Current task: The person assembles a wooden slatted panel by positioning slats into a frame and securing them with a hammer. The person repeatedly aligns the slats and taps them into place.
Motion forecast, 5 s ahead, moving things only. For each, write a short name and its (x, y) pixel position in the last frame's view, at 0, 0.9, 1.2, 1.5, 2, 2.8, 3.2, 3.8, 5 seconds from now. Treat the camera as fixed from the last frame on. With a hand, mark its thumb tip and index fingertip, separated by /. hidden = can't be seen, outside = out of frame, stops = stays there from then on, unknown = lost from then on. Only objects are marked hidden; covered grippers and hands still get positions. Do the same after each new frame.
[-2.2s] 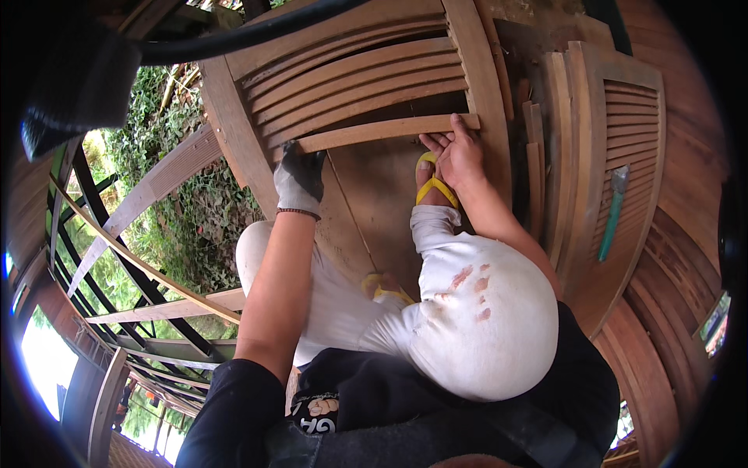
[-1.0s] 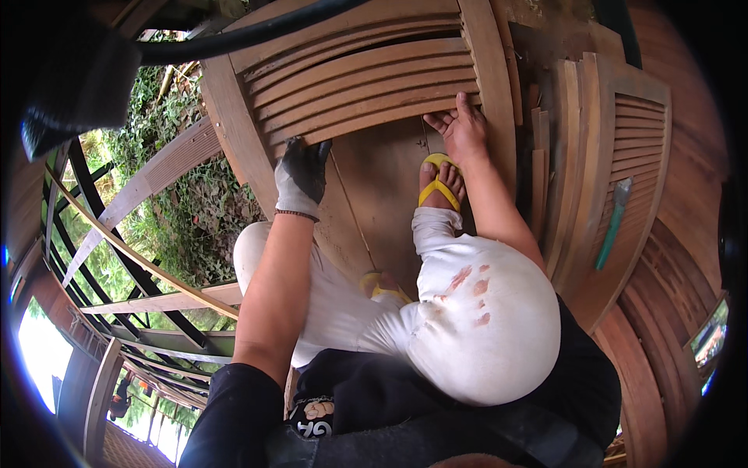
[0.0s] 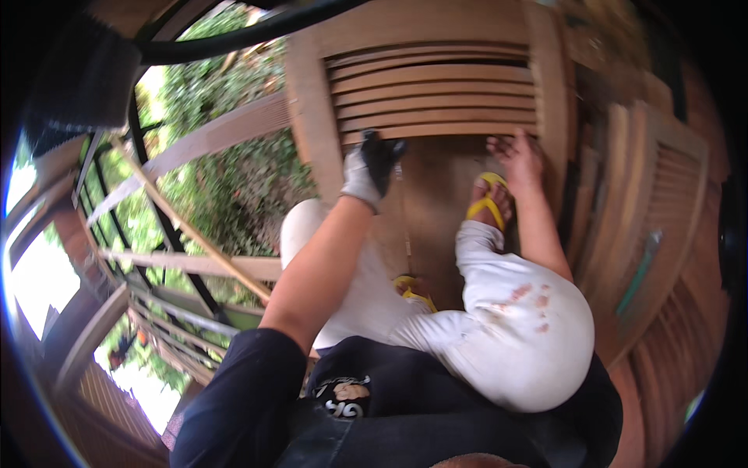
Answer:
wooden louver slat: (583, 199) (603, 249) (660, 254) (564, 248) (435, 178) (445, 165) (457, 173) (459, 160) (461, 151)
left hand: (370, 140)/(377, 136) outside/(570, 455) (556, 467)/(557, 443) (444, 196)/(446, 204) (364, 148)/(371, 137) (366, 151)/(371, 142) (369, 146)/(374, 145) stops
right hand: (516, 130)/(506, 130) (591, 223)/(598, 223) (674, 279)/(674, 278) (583, 189)/(583, 183) (505, 157)/(498, 153) (491, 154)/(485, 152) (489, 162)/(479, 162) (509, 158)/(497, 155) (507, 155)/(493, 155)

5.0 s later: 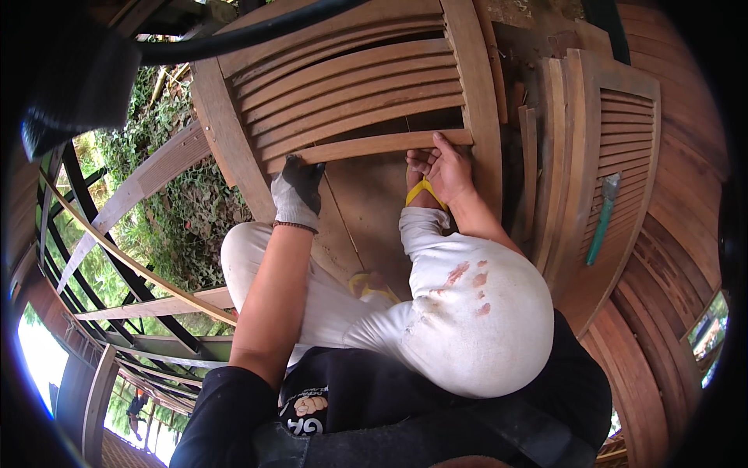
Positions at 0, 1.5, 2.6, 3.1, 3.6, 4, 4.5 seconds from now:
wooden louver slat: (369, 145) (367, 147) (367, 131) (375, 128) (364, 129) (325, 94) hidden
left hand: (296, 155)/(301, 152) (302, 167)/(301, 163) (312, 170)/(315, 155) (324, 168)/(333, 149) (310, 149)/(330, 149) (230, 148)/(210, 115) (301, 137)/(294, 121)
right hand: (438, 133)/(423, 136) (448, 130)/(437, 132) (442, 111)/(433, 115) (450, 107)/(439, 108) (437, 122)/(431, 123) (483, 278)/(511, 274) (459, 303)/(479, 301)

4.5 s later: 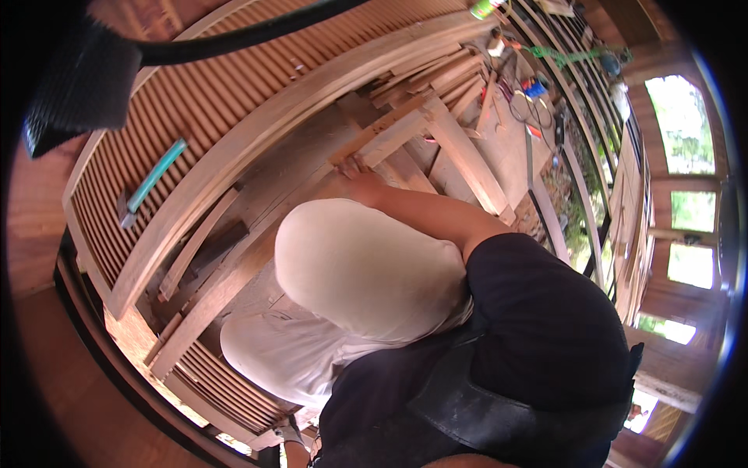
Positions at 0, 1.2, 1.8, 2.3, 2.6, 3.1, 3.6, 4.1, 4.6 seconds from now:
left hand: (275, 386)/(272, 387) (296, 196)/(281, 202) (285, 198)/(274, 202) (280, 206)/(269, 210) (269, 210)/(266, 214) (388, 149)/(382, 123) (414, 142)/(410, 111) (414, 146)/(410, 112) (412, 145)/(401, 111)
right hand: (349, 195)/(337, 167) (450, 263)/(480, 277) (462, 225)/(495, 207) (440, 160)/(455, 130) (431, 151)/(454, 127) (443, 123)/(447, 136) (421, 116)/(434, 133) (424, 113)/(434, 128) (423, 113)/(439, 132)

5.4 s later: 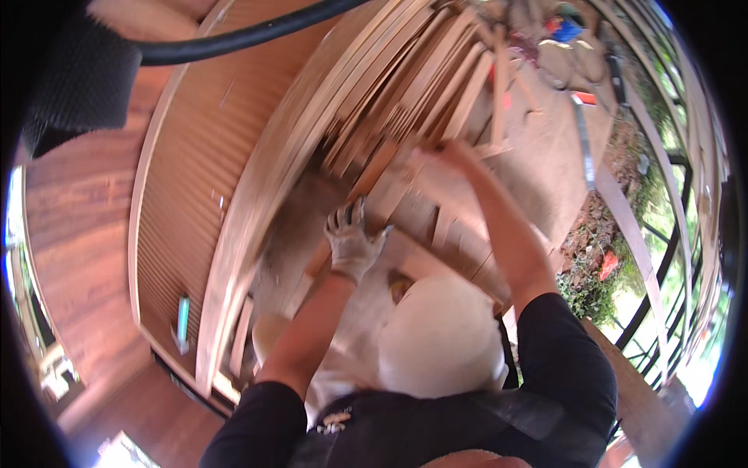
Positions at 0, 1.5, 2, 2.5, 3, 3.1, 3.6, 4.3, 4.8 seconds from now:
long thin wooden slat: (499, 88) (499, 88) (497, 72) (438, 48) (451, 55) (463, 53) (458, 118) (365, 167) (351, 203)
left hand: (386, 232)/(361, 199) (387, 251)/(361, 224) (388, 252)/(362, 226) (393, 251)/(368, 222) (394, 253)/(368, 223) (394, 250)/(367, 220) (342, 247)/(337, 251) (325, 235)/(330, 240) (322, 243)/(330, 254)
right hand: (415, 149)/(427, 151) (414, 150)/(412, 143) (503, 116)/(509, 116) (407, 121)/(402, 120) (410, 117)/(415, 125) (411, 118)/(418, 126) (387, 150)/(395, 153) (321, 226)/(332, 224) (314, 256)/(321, 257)

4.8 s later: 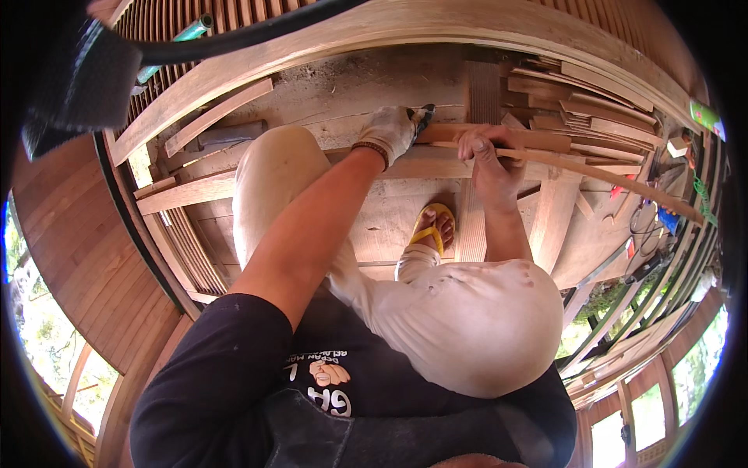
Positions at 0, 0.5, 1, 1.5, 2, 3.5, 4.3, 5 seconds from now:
long thin wooden slat: (575, 166) (552, 157) (508, 104) (513, 171) (541, 187) (555, 180) (551, 193) (625, 171)
left hand: (423, 108)/(408, 121) (424, 105)/(409, 121) (428, 120)/(408, 131) (414, 124)/(399, 138) (418, 117)/(403, 131) (429, 127)/(413, 132) (427, 121)/(412, 127) (410, 108)/(390, 123)
right hand: (476, 138)/(476, 145) (441, 138)/(444, 142) (484, 138)/(491, 134) (527, 210)/(526, 184) (526, 191)/(480, 156) (464, 164)/(433, 141) (467, 175)/(442, 146) (603, 171)/(593, 141)

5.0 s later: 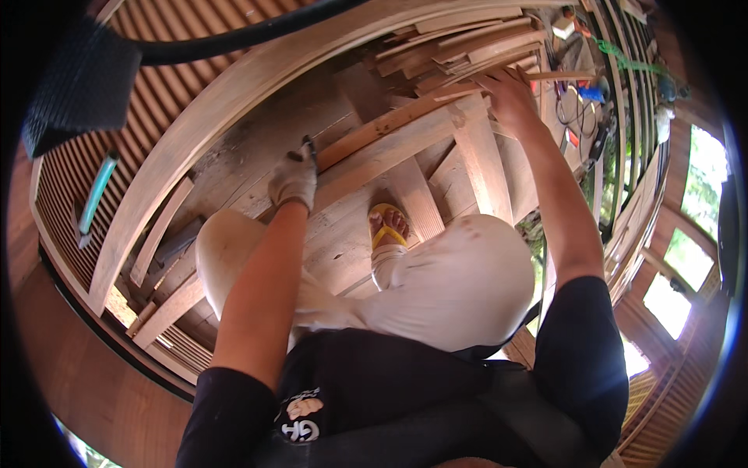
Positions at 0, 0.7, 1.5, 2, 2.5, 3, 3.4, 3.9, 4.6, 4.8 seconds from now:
long thin wooden slat: (520, 80) (456, 78) (456, 78) hidden hidden hidden hidden hidden hidden hidden
wooden slat with angled end: hidden (536, 85) (536, 75) (148, 144) (146, 357) (139, 343) (140, 336) (160, 333) (158, 337) (156, 355)
dark-handled hammer: (176, 243) (176, 243) (176, 243) (176, 243) (173, 239) (158, 236) (150, 273) (141, 284) (138, 276) (147, 259)
left hand: (310, 140)/(301, 162) (274, 158)/(268, 172) (293, 153)/(285, 155) (105, 174)/(118, 155) (136, 352)/(130, 347) (129, 338)/(123, 334) (132, 324)/(128, 324) (150, 315)/(143, 317) (146, 322)/(142, 325) (150, 352)/(146, 344)
right hand: (500, 92)/(476, 74) (511, 136)/(512, 136) (506, 139)/(498, 132) (293, 206)/(289, 199) (195, 218)/(176, 213) (183, 222)/(182, 215) (172, 260)/(168, 247) (157, 270)/(155, 257) (155, 264)/(154, 251) (167, 245)/(165, 232)

